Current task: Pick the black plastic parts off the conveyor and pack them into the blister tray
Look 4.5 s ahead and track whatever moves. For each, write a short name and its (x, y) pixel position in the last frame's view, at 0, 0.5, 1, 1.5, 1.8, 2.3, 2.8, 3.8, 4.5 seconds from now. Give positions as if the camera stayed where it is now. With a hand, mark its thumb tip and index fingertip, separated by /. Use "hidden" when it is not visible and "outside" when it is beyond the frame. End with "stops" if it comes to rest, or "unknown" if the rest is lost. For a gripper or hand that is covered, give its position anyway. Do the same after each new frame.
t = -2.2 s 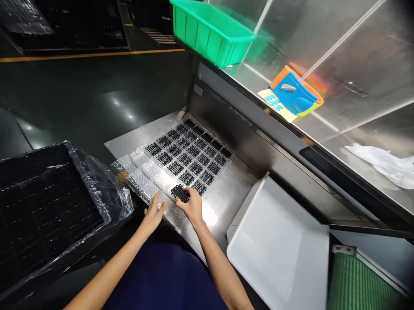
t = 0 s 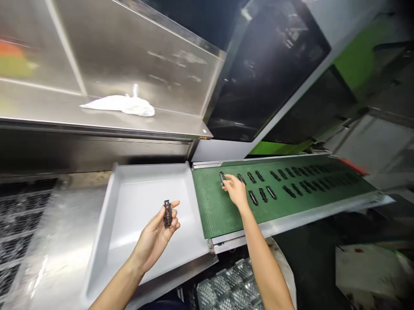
second stack of black plastic parts: hidden (41, 283) outside (147, 271) (183, 245) (137, 282) outside (169, 257) outside
black plastic part: (223, 179) (34, 286) hidden hidden hidden hidden hidden hidden hidden
black plastic part: (254, 197) (254, 197) (254, 197) (254, 197) (240, 199) (148, 268) hidden hidden hidden
black plastic part: (263, 195) (263, 195) (263, 195) (263, 195) (263, 195) (263, 195) (263, 195) (221, 210) (101, 290)
left hand: (167, 207)/(177, 202) (46, 274)/(72, 259) outside/(50, 290) (152, 262)/(161, 255) (183, 236)/(191, 236) (143, 276)/(153, 275) outside/(96, 294) (177, 254)/(181, 248) (75, 309)/(101, 286)
right hand: (220, 182)/(220, 178) (45, 301)/(47, 278) outside (154, 286)/(162, 229) (241, 203)/(238, 197) (149, 268)/(144, 257) outside/(80, 264) (227, 211)/(222, 215) outside/(92, 256)

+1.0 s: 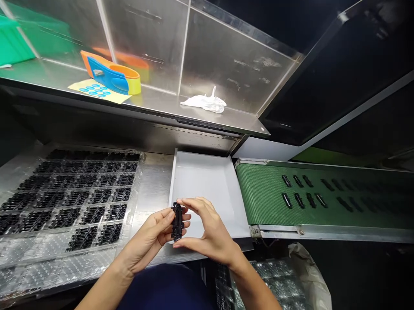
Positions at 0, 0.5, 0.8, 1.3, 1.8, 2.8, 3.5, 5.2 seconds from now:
second stack of black plastic parts: (177, 221) (233, 221) (253, 214) (228, 225) (201, 228) (244, 218) (199, 226) hidden
black plastic part: (287, 200) (287, 200) (288, 196) (229, 218) hidden hidden hidden hidden
black plastic part: (299, 200) (299, 200) (299, 200) (299, 200) (299, 200) (271, 200) (202, 223) hidden
left hand: (178, 211)/(186, 211) (240, 215)/(238, 216) (254, 207)/(257, 210) (232, 222)/(235, 225) (202, 222)/(208, 222) (252, 217)/(251, 216) (204, 224)/(205, 220) unknown
right hand: (172, 250)/(181, 202) (236, 233)/(239, 197) (293, 199)/(290, 194) (234, 219)/(230, 211) (198, 251)/(206, 200) (287, 200)/(281, 202) (198, 250)/(208, 199) (280, 229)/(289, 237)

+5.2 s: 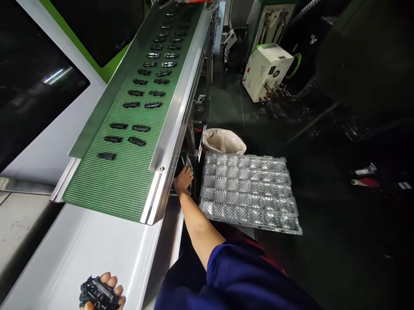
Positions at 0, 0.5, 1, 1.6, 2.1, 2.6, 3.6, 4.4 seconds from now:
black plastic part: (107, 156) (107, 156) (107, 156) (107, 156) (106, 168) outside hidden hidden
black plastic part: (136, 141) (136, 141) (136, 141) (136, 141) (136, 141) (136, 141) (136, 141) outside
right hand: (176, 174)/(185, 167) (177, 174)/(183, 168) (176, 179)/(189, 169) outside (45, 197)/(56, 190) outside (71, 252)/(74, 234) outside

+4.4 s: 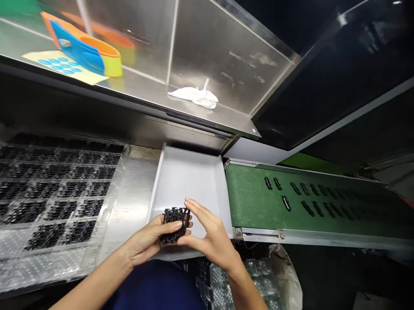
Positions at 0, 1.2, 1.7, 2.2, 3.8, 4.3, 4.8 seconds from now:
second stack of black plastic parts: (175, 226) (207, 216) (167, 220) (62, 260) outside outside outside
black plastic part: (268, 183) (264, 178) (182, 211) hidden hidden hidden hidden
black plastic part: (287, 203) (287, 203) (287, 203) (287, 203) (287, 203) (287, 203) (272, 195)
left hand: (184, 223)/(187, 219) (217, 211)/(215, 206) (176, 218)/(178, 210) (65, 254)/(98, 235) unknown
right hand: (179, 236)/(182, 201) (268, 172)/(266, 172) (175, 236)/(175, 219) (65, 300)/(88, 221) outside (71, 216)/(97, 185) (274, 195)/(275, 194)

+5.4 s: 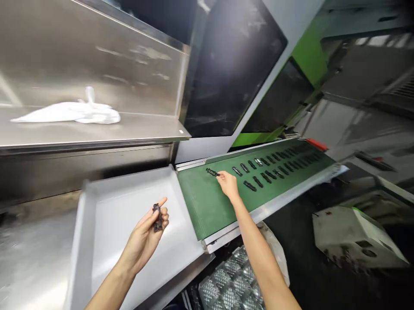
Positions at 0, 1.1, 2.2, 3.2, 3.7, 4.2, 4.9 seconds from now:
third stack of black plastic parts: hidden outside (164, 257) outside (125, 282) (136, 259) outside
black plastic part: (250, 186) (250, 186) (203, 226) hidden hidden hidden hidden
black plastic part: (237, 171) (237, 171) (237, 171) (237, 171) (234, 171) (231, 171) outside
left hand: (161, 212)/(165, 200) outside/(39, 302) (173, 254)/(179, 244) outside/(129, 302) unknown
right hand: (214, 177)/(214, 176) outside (212, 221)/(206, 224) outside/(129, 267) (146, 254)/(139, 225) (229, 169)/(233, 167) outside

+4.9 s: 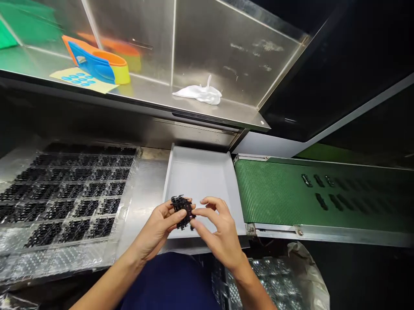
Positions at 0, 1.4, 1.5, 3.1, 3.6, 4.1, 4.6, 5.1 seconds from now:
third stack of black plastic parts: (182, 212) (251, 225) (258, 225) (214, 218) (227, 215) (233, 207) (232, 204) (233, 208)
black plastic part: (322, 201) (322, 201) (322, 201) (225, 211) hidden hidden hidden hidden
left hand: (189, 210)/(191, 200) (259, 226)/(259, 225) (267, 226)/(269, 225) (226, 220)/(225, 215) (230, 215)/(231, 209) (236, 209)/(236, 203) (236, 205)/(236, 199) (239, 209)/(239, 202)
right hand: (192, 223)/(191, 213) (246, 245)/(255, 205) (256, 243)/(261, 204) (227, 225)/(228, 196) (235, 233)/(256, 190) (239, 225)/(265, 181) (236, 220)/(253, 182) (237, 224)/(256, 186)

